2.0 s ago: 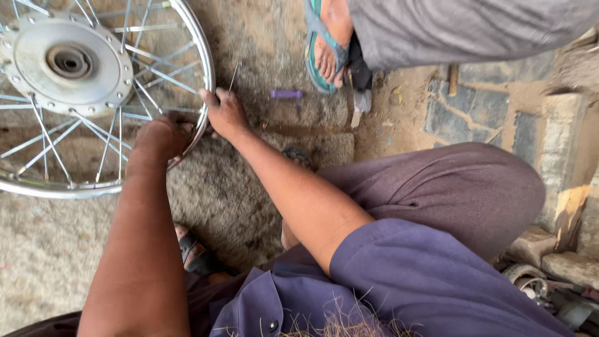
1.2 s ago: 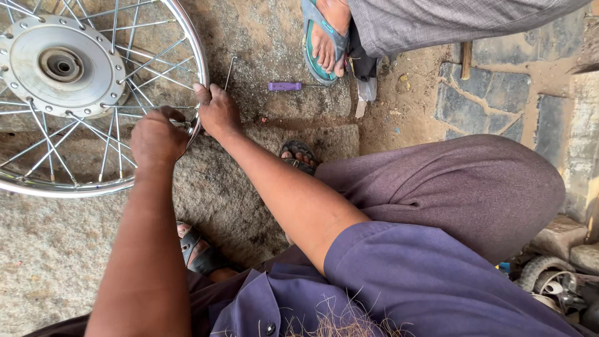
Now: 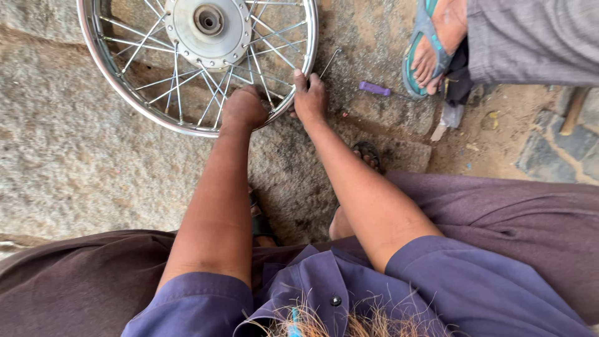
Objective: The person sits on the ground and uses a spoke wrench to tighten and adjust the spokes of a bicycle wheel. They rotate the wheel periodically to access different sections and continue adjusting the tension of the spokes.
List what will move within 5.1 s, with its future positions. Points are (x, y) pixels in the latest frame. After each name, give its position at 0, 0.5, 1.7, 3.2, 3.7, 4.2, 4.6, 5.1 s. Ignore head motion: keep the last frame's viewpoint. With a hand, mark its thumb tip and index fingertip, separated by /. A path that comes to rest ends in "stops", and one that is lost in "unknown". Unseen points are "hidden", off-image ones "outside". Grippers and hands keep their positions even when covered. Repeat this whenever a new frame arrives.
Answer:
chrome spoked wheel: (207, 24) (201, 24) (207, 28) (203, 30) (216, 34) (207, 38) (204, 34) (207, 39)
small metal spoke wrench: hidden hidden hidden hidden (277, 107) (256, 76) hidden hidden
left hand: (263, 105)/(256, 97) (258, 102)/(253, 101) (259, 106)/(256, 101) (267, 112)/(268, 108) (263, 116)/(266, 108) (261, 73)/(263, 66) (275, 97)/(270, 96) (267, 98)/(266, 94)
right hand: (297, 71)/(300, 82) (293, 70)/(296, 82) (291, 80)/(312, 70) (303, 61)/(317, 49) (291, 88)/(324, 66) (305, 55)/(312, 39) stops

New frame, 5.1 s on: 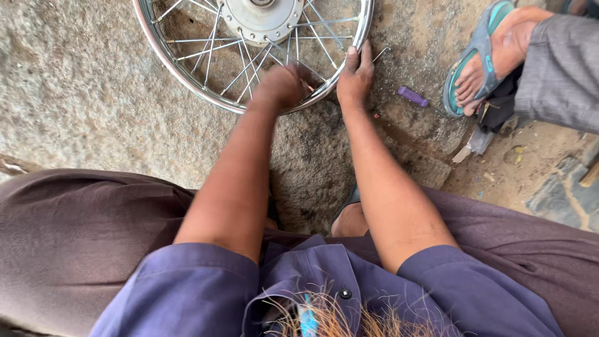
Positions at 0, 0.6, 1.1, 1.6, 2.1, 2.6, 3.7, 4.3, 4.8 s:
chrome spoked wheel: (259, 7) (260, 7) (259, 5) outside (260, 10) (261, 12) (265, 20) (264, 11) (265, 10)
left hand: (303, 82)/(303, 78) (305, 92)/(293, 90) (303, 89)/(292, 90) (288, 90)/(283, 85) (288, 89)/(278, 86) (273, 92)/(266, 103) (268, 99)/(271, 102) (278, 105)/(276, 105) (281, 106)/(281, 102)
right hand: (351, 45)/(366, 34) (354, 50)/(367, 38) (354, 52)/(369, 42) (355, 49)/(370, 39) (354, 49)/(372, 37) (355, 52)/(370, 42) (352, 48)/(375, 34) (354, 43)/(380, 24) (345, 48)/(372, 46)

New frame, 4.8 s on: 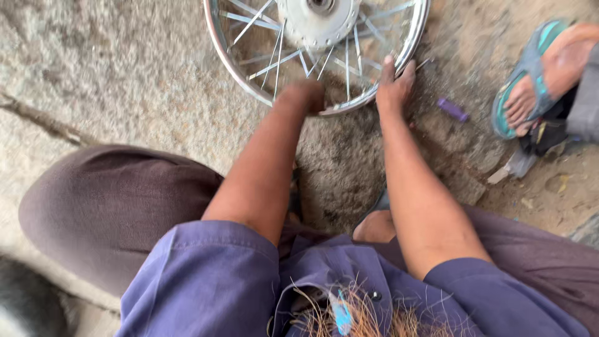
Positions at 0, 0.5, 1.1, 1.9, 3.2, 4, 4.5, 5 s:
chrome spoked wheel: (318, 9) (323, 12) outside outside outside outside (330, 6) outside
loose metal spoke: (423, 65) hidden hidden hidden hidden (404, 87) (437, 71) (437, 71)
left hand: (321, 101)/(321, 99) (297, 74)/(299, 69) (314, 94)/(316, 89) (310, 99)/(309, 95) (347, 98)/(344, 100) (343, 96)/(341, 94) (351, 88)/(347, 85) (344, 102)/(346, 99)
right hand: (390, 52)/(418, 52) (424, 30)/(435, 19) (375, 60)/(384, 56) (354, 83)/(366, 76) (381, 98)/(389, 102) (392, 112)/(404, 104) (397, 80)/(389, 92) (383, 78)/(375, 87)

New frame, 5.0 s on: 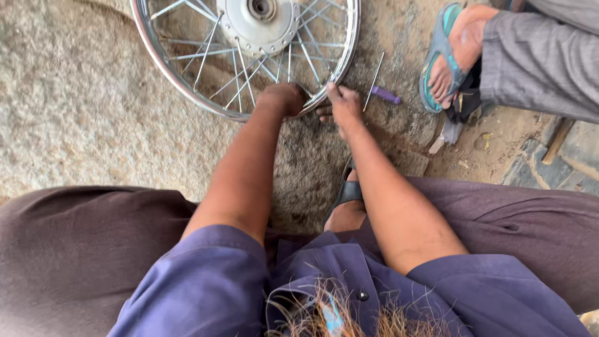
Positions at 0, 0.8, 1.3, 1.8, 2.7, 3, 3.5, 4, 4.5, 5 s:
chrome spoked wheel: (259, 14) (266, 23) (259, 25) (267, 20) (267, 12) (268, 10) (256, 13) (253, 16) (251, 9) outside
loose metal spoke: (373, 81) (373, 81) (373, 81) (373, 81) (373, 81) (373, 81) (373, 81) (373, 81) (371, 81) (391, 52)
purple-handled screwdriver: (388, 96) (388, 96) (388, 96) (388, 96) (388, 96) (388, 96) (388, 96) (373, 107) (397, 21) (397, 21)
left hand: (297, 116)/(298, 113) (299, 104)/(294, 104) (304, 98)/(304, 96) (308, 100)/(305, 105) (309, 105)/(305, 106) (309, 102)/(308, 102) (303, 112)/(307, 106) (297, 106)/(291, 99) (308, 104)/(297, 97) (306, 32)/(308, 15)
right hand: (330, 89)/(324, 97) (334, 90)/(326, 99) (331, 91)/(324, 102) (289, 76)/(302, 74) (285, 84)/(301, 71) (283, 82)/(299, 67) (277, 82)/(296, 68) (374, 115)/(384, 98) (352, 94)/(366, 89) (367, 73)/(375, 66)

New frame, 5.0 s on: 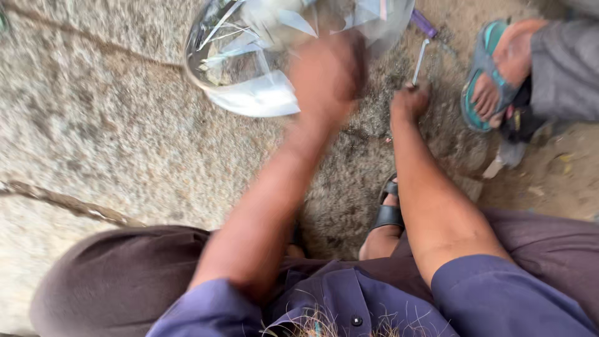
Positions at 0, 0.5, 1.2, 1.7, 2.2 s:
chrome spoked wheel: (290, 23) (280, 21) hidden hidden (375, 70)
loose metal spoke: (419, 64) hidden hidden hidden (533, 96)
left hand: (324, 61)/(325, 46) outside unknown
right hand: (406, 85)/(414, 76) (379, 7)/(367, 22) (339, 50)/(342, 57) (324, 34)/(322, 55) (437, 124)/(449, 114)

